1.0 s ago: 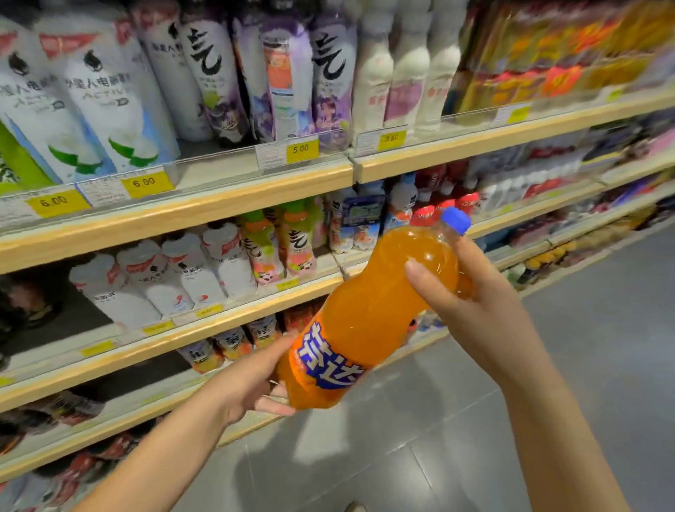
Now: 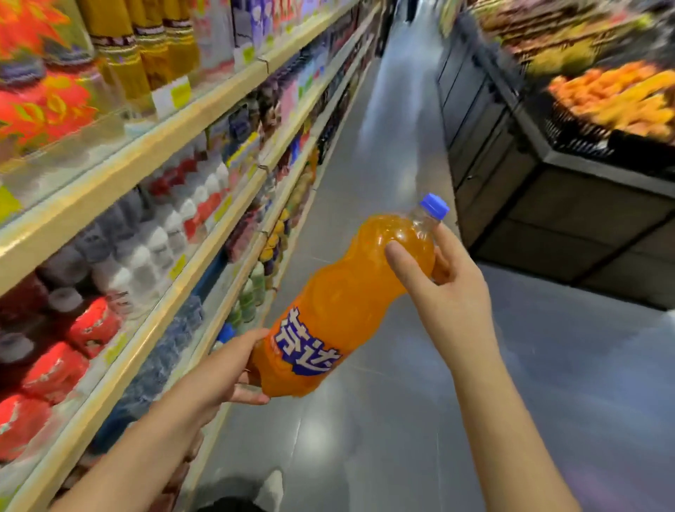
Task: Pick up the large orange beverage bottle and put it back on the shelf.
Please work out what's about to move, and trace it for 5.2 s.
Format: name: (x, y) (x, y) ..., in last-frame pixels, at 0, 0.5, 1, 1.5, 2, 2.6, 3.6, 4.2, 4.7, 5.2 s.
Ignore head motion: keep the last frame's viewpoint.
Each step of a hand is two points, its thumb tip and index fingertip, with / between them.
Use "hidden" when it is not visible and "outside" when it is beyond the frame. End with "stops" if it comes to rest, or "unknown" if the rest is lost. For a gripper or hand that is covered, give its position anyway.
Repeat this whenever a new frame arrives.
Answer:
large orange Fanta bottle with blue cap: (344, 303) (372, 209) (400, 139) (394, 105) (403, 82) (402, 66) (369, 56) (356, 71) (341, 121) (333, 141)
left hand: (277, 327)/(285, 342) (313, 238)/(320, 250) (363, 160)/(362, 178) (363, 126)/(365, 138) (377, 102)/(377, 114) (377, 90)/(379, 96) (359, 79)/(364, 83) (352, 98)/(356, 99) (335, 145)/(338, 143) (326, 161)/(328, 160)
right hand: (397, 241)/(421, 207) (411, 151)/(428, 140) (425, 95)/(440, 85) (416, 66)/(423, 64) (422, 48)/(427, 45) (416, 34)/(419, 30) (375, 31)/(368, 29) (362, 47)/(352, 43) (347, 101)/(341, 100) (338, 125)/(336, 122)

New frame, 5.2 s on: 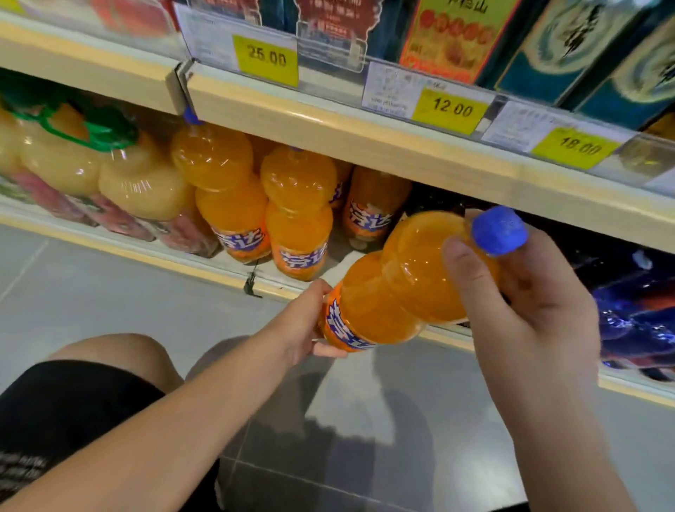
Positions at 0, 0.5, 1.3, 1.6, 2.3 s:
large orange Fanta bottle with blue cap: (399, 287) (389, 275) (374, 251) (371, 249) (374, 225)
left hand: (331, 289)/(346, 302) (333, 272)/(343, 272) (338, 266)/(342, 272) (338, 263)/(348, 265) (345, 264)/(356, 259)
right hand: (463, 250)/(476, 224) (447, 256)/(456, 237) (392, 242)/(409, 223) (383, 235)/(396, 221) (388, 184)/(402, 176)

